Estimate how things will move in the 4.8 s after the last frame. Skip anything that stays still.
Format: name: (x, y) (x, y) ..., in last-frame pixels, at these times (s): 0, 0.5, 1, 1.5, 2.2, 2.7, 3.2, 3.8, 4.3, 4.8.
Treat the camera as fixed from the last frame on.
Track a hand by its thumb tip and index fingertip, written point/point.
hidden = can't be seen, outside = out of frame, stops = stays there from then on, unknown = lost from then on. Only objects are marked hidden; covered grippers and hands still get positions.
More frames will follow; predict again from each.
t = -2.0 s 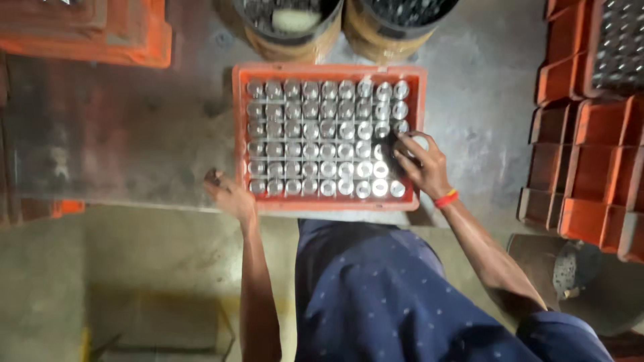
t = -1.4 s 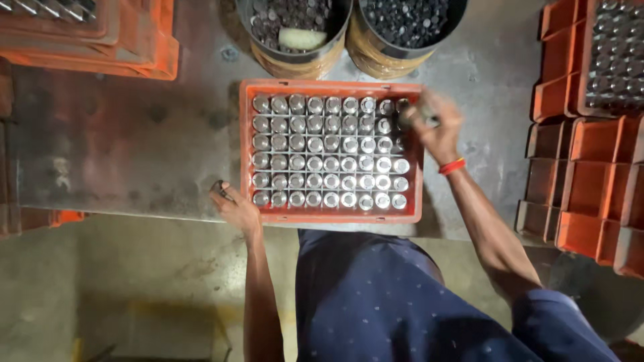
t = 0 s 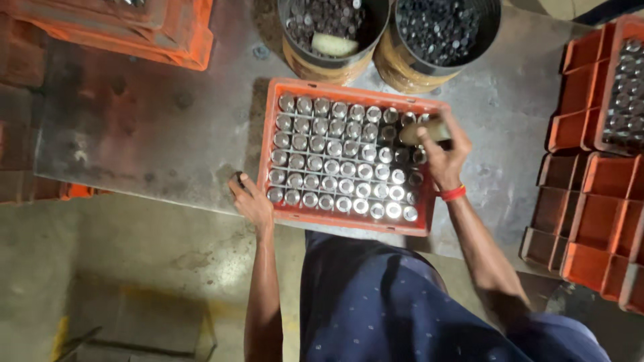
cream cylindrical rod: (425, 132) (418, 149) (395, 170) (392, 198) (414, 211) (383, 192) (364, 184) (386, 162) (379, 140) (379, 121)
left hand: (243, 175)/(239, 175) (245, 175)/(241, 174) (244, 175)/(240, 175) (244, 174)/(240, 177) (244, 172)/(241, 174) (248, 171)/(245, 173) (257, 176)/(251, 175) (259, 177)/(258, 176) stops
right hand: (418, 133)/(436, 112) (412, 153)/(418, 145) (386, 179)/(391, 165) (381, 208)/(382, 191) (407, 221)/(424, 211) (377, 200)/(387, 188) (355, 192)/(359, 181) (382, 168)/(395, 154) (373, 144)/(383, 129) (372, 128)/(381, 109)

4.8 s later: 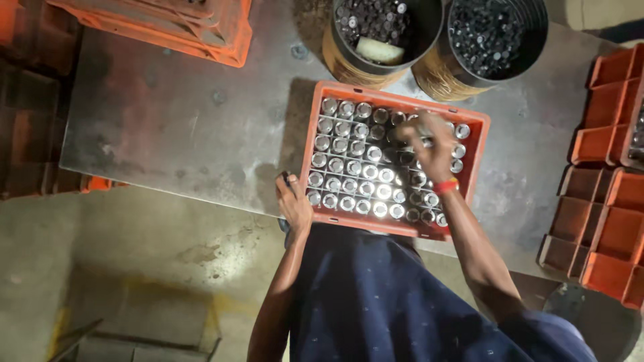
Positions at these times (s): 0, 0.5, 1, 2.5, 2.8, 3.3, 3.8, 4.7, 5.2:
cream cylindrical rod: (417, 129) (410, 112) (395, 110) (394, 153) (380, 165) (367, 190) (358, 209) (352, 178) (328, 206)
left hand: (293, 177)/(286, 174) (292, 176)/(286, 174) (294, 178)/(288, 176) (310, 177)/(302, 171) (311, 177)/(302, 171) (309, 178)/(299, 172) (309, 178)/(300, 173) (296, 172)/(300, 171) (296, 172)/(298, 171)
right hand: (409, 135)/(420, 117) (401, 121)/(411, 99) (394, 113)/(406, 98) (392, 157)/(407, 141) (374, 171)/(384, 155) (364, 196)/(372, 180) (356, 216)/(359, 204) (350, 189)/(359, 173) (328, 217)/(326, 200)

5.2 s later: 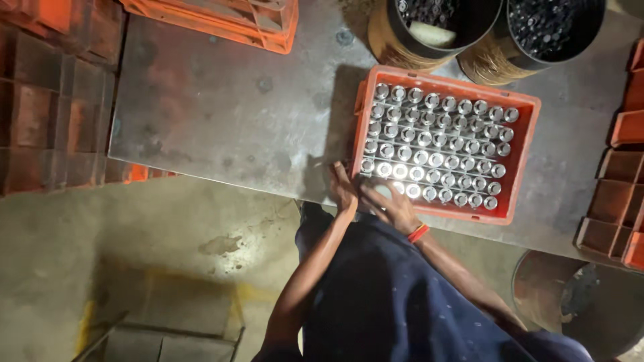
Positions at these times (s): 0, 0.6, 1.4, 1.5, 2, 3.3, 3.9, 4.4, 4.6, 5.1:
cream cylindrical rod: (376, 191) (387, 156) (395, 122) (426, 115) (407, 96) (408, 89) (419, 90) (421, 146) (430, 125) (424, 185)
left hand: (338, 159)/(336, 159) (344, 159)/(342, 157) (352, 159)/(339, 150) (347, 161)/(341, 158) (349, 160)/(341, 157) (352, 163)/(348, 158) (350, 163)/(346, 159) (347, 164)/(344, 162) (348, 163)/(345, 159) (338, 160)/(334, 156)
right hand: (376, 201)/(376, 185) (385, 159)/(392, 147) (392, 126)/(403, 109) (416, 118)/(428, 104) (401, 99)/(412, 81) (410, 88)/(424, 60) (417, 88)/(430, 66) (412, 149)/(421, 130) (421, 131)/(443, 115) (415, 197)/(422, 179)

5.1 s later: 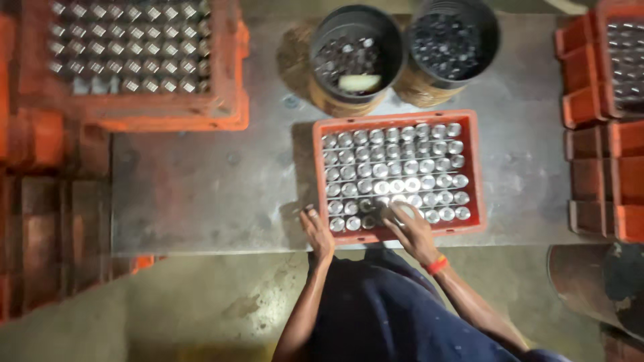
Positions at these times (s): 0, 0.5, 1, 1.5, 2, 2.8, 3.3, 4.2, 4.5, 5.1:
cream cylindrical rod: (395, 211) (454, 195) (430, 179) (437, 72) (436, 66) (436, 66) (436, 66) (436, 66) hidden hidden
stack of orange crates of metal cylinders: (610, 181) (610, 181) (610, 181) (610, 181) (610, 181) outside outside outside outside (637, 218)
left hand: (311, 208)/(310, 204) (377, 205)/(361, 193) (420, 195)/(401, 178) (434, 85)/(433, 62) (443, 92)/(440, 79) outside outside outside outside outside
right hand: (390, 225)/(391, 206) (448, 201)/(456, 184) (437, 175)/(448, 146) (512, 202)/(521, 191) (576, 240)/(592, 239) outside outside outside outside outside

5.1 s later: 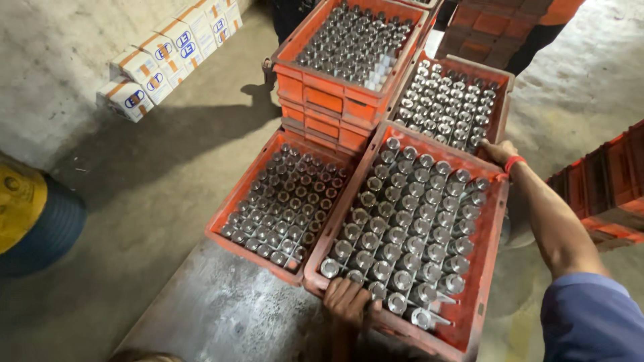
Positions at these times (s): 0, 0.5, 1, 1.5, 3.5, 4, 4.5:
stack of orange crates of metal cylinders: (408, 236) (405, 231) (404, 232) (401, 234) hidden (373, 250) (392, 239)
stack of orange crates of metal cylinders: (448, 106) (448, 106) (449, 102) (450, 106) (492, 53) (495, 72) (495, 72)
left hand: (382, 296)/(363, 303) (367, 302)/(361, 301) (376, 304)/(363, 301) (358, 312)/(350, 309) unknown
right hand: (470, 133)/(489, 150) (478, 121)/(491, 137) (449, 155)/(448, 130) (455, 169)/(446, 145) (485, 74)/(497, 64) (427, 285)/(415, 287) (436, 275)/(422, 277)

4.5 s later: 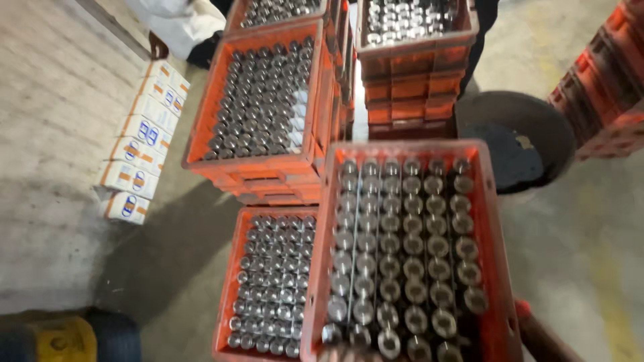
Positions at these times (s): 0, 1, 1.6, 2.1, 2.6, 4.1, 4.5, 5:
orange crate of metal cylinders: hidden hidden outside outside outside (387, 307) hidden hidden
stack of orange crates of metal cylinders: (404, 256) (403, 145) (403, 145) (403, 145) (403, 145) hidden hidden hidden
left hand: (360, 330)/(353, 333) (380, 216)/(354, 200) outside outside outside outside outside outside
right hand: (467, 276)/(454, 281) (504, 83)/(514, 48) outside outside outside outside outside outside

